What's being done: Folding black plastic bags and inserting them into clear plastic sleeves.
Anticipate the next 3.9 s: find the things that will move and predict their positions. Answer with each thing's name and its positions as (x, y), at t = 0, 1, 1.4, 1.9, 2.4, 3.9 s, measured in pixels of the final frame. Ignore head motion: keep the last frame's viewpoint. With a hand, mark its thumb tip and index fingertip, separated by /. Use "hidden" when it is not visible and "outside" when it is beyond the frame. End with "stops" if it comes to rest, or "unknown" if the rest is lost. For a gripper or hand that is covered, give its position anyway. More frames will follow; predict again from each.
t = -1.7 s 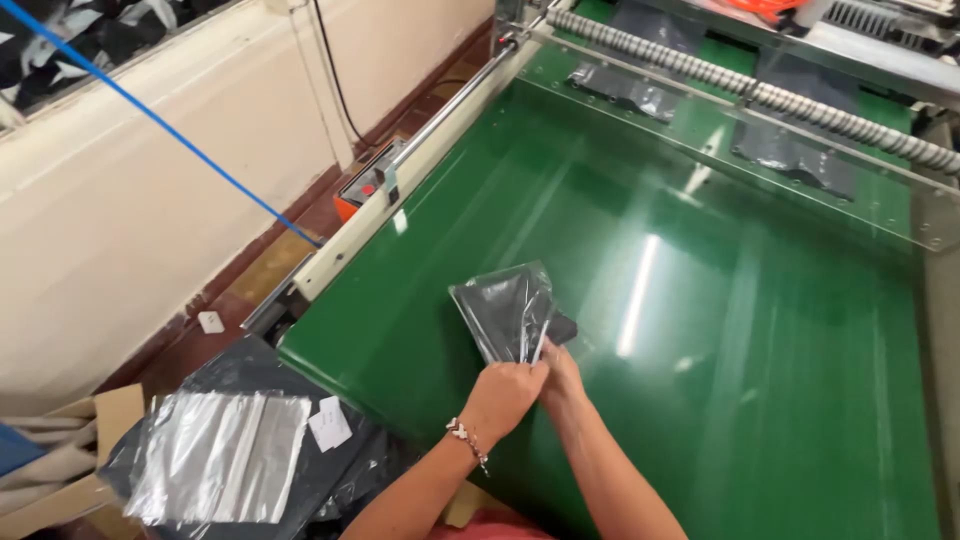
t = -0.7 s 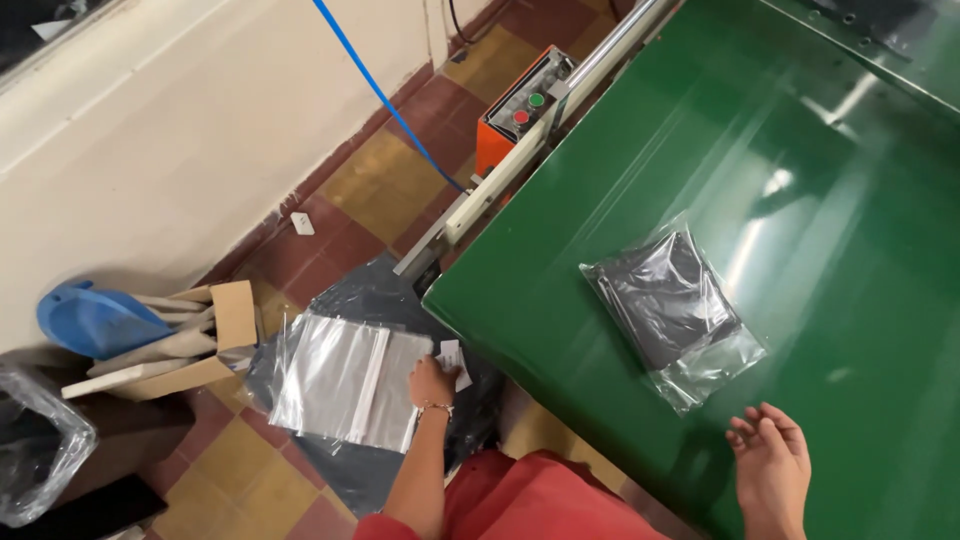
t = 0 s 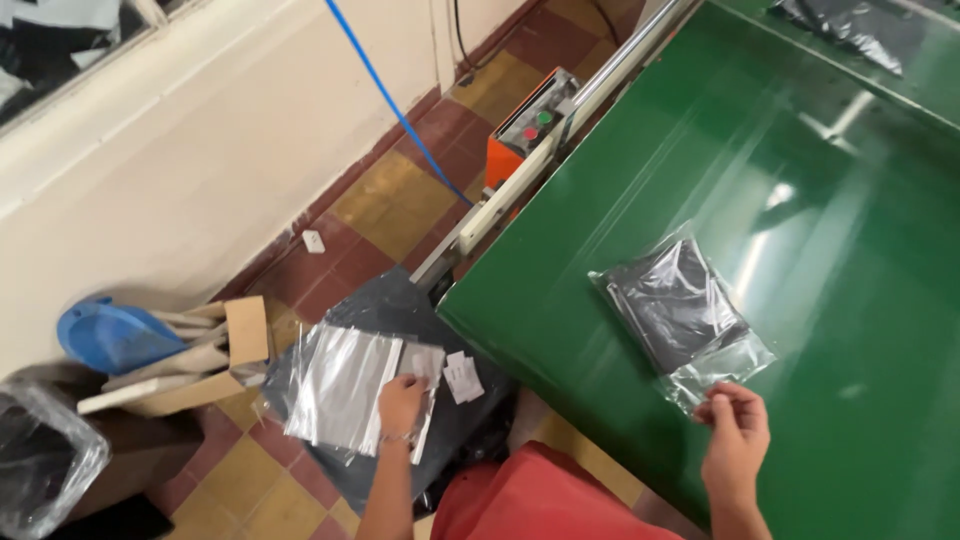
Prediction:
clear sleeve with folded black bags: (679, 315) (691, 308) (715, 314) (711, 304) (694, 307) outside
small white paper label: (422, 369) (864, 487) (862, 443) (737, 311) (733, 329) hidden
left hand: (424, 379)/(420, 397) (704, 401)/(699, 378) (726, 382)/(725, 386) (763, 387)/(763, 390) (761, 311)/(769, 301) outside
right hand: (720, 397)/(722, 389) (810, 481)/(816, 495) (798, 434)/(799, 441) (699, 327)/(698, 332) (720, 364)/(711, 346) outside

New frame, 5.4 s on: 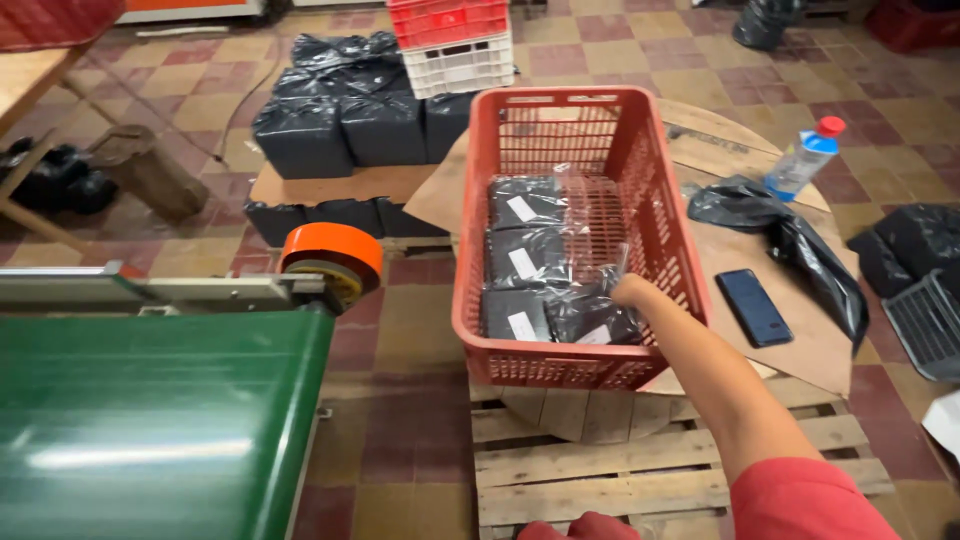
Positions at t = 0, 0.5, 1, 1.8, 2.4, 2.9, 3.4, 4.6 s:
clear sleeve with folded black bags: (591, 315) (548, 289) hidden hidden hidden hidden hidden hidden
right hand: (618, 297)/(622, 296) (502, 311)/(549, 316) outside/(205, 539) outside outside outside outside outside

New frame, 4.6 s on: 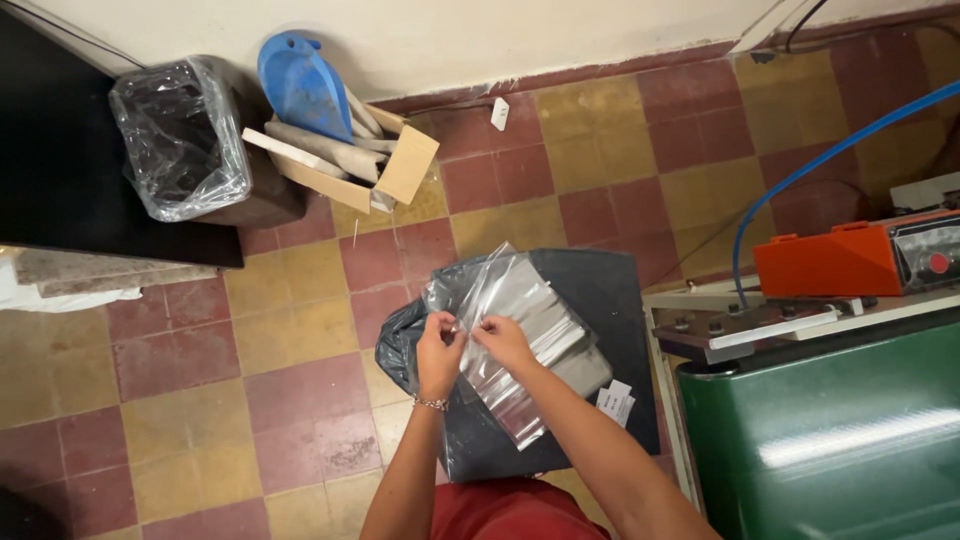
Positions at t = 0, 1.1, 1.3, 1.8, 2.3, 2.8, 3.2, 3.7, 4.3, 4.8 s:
left hand: (462, 332)/(452, 321) (463, 332)/(466, 333) (472, 339)/(474, 322) (477, 338)/(480, 333) (483, 331)/(480, 332) (490, 341)/(477, 340) (465, 331)/(466, 329) (482, 340)/(486, 331) stops

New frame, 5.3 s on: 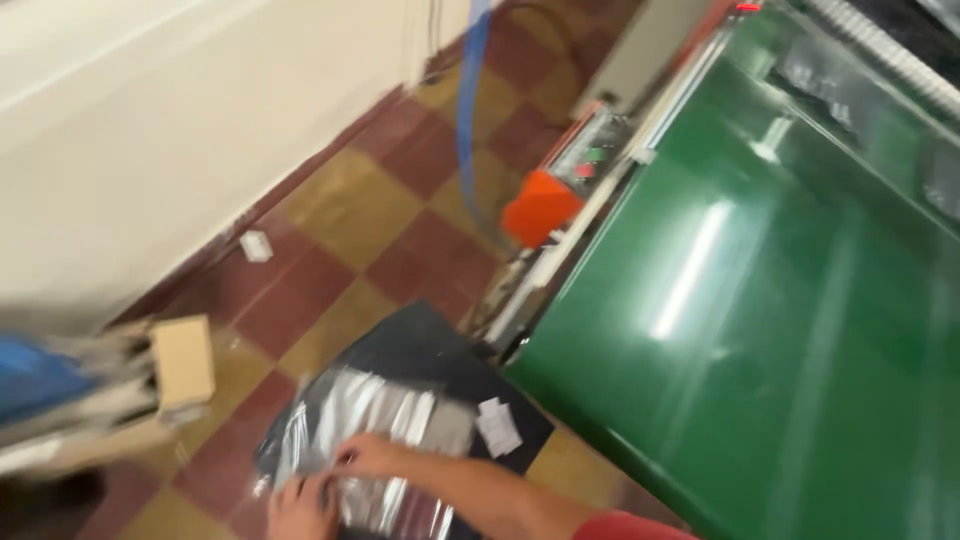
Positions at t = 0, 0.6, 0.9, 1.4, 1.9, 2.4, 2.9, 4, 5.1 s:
empty clear plastic sleeve: (360, 465) (364, 471) (368, 488) (364, 492) (359, 478) (399, 450) (456, 401) (456, 401) hidden
stack of black plastic bags: hidden hidden hidden hidden hidden (799, 306) (799, 306) (815, 334) (858, 343)
left hand: (326, 480)/(328, 465) (333, 478)/(333, 463) (328, 468)/(326, 465) (323, 469)/(322, 469) (286, 504)/(284, 491) (426, 448)/(428, 435) (729, 524)/(754, 461) (757, 470)/(776, 452) (812, 355)/(812, 345)
right hand: (328, 473)/(335, 469) (343, 481)/(325, 470) (342, 466)/(335, 459) (334, 468)/(334, 461) (318, 514)/(318, 469) outside/(479, 517) (838, 489)/(816, 474) (802, 476)/(860, 437) (876, 456)/(875, 450)

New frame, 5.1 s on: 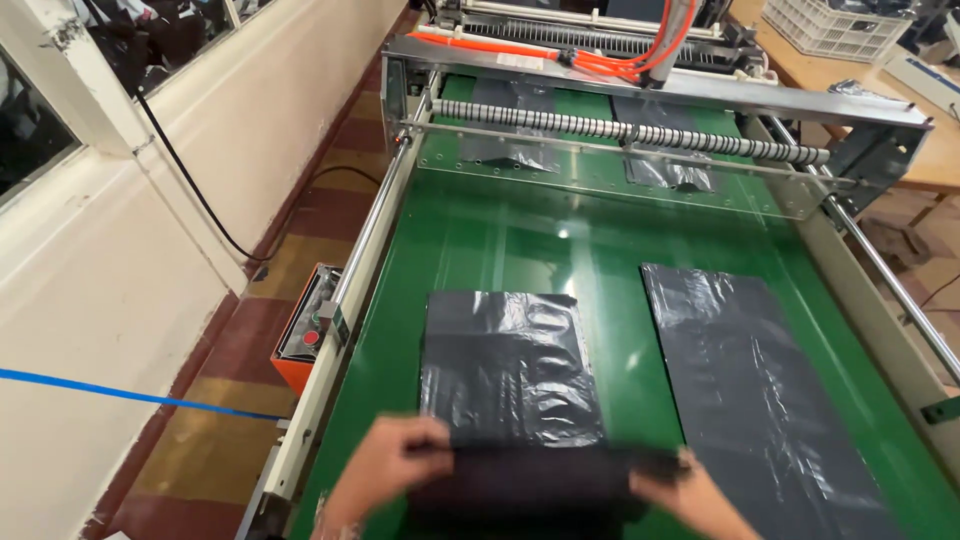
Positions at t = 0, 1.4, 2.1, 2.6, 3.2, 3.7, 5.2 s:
stack of black plastic bags: (518, 413) (506, 380) (499, 407) (507, 419) (488, 415) (506, 426) (512, 456)
stack of black plastic bags: (750, 397) (750, 397) (750, 397) (750, 397) (750, 397) (750, 397) (776, 444)
left hand: (455, 466)/(451, 456) (512, 392)/(506, 370) (398, 344)/(444, 362) (521, 410)/(522, 369) (465, 428)/(442, 374) (470, 486)/(469, 491) (534, 463)/(513, 435)
right hand: (630, 485)/(633, 474) (551, 325)/(560, 307) (600, 426)/(584, 417) (499, 393)/(496, 377) (541, 399)/(570, 361) (480, 490)/(484, 454) outside

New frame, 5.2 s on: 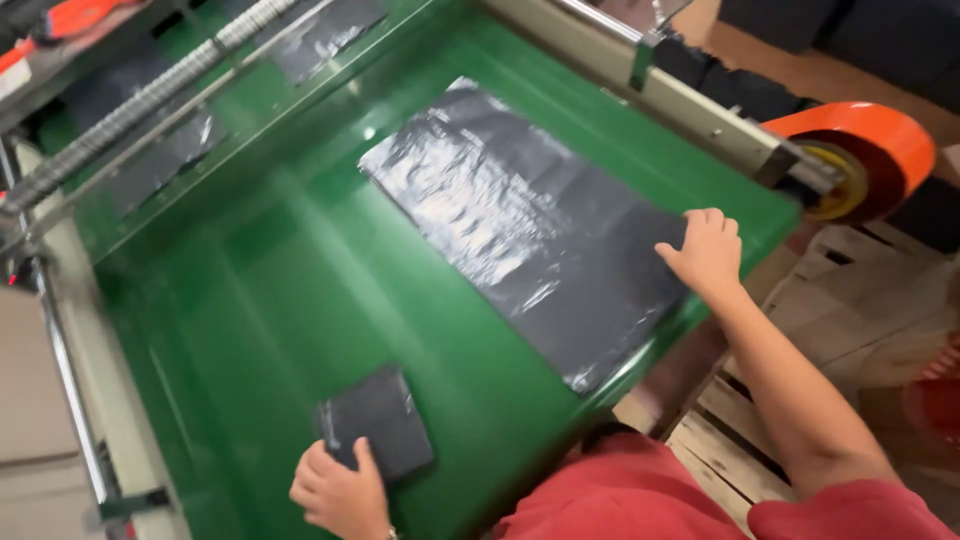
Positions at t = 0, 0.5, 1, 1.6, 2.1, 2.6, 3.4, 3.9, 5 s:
stack of black plastic bags: (528, 233) (531, 233) (513, 218) (547, 272) (526, 285) (524, 275) (536, 285) (534, 294) (547, 296)
left hand: (362, 442)/(320, 448) (623, 386)/(585, 343) (621, 355)/(582, 334) (537, 376)/(527, 371) (426, 250)/(424, 255) (431, 241)/(398, 236) (412, 300)/(469, 279) (452, 295)/(429, 294) (544, 362)/(540, 366)
right hand: (658, 247)/(690, 218) (667, 256)/(703, 242) (649, 209)/(661, 200) (713, 250)/(684, 227) (535, 177)/(537, 166) (521, 179)/(515, 140) (626, 229)/(604, 223) (618, 259)/(609, 255) (555, 368)/(530, 327)

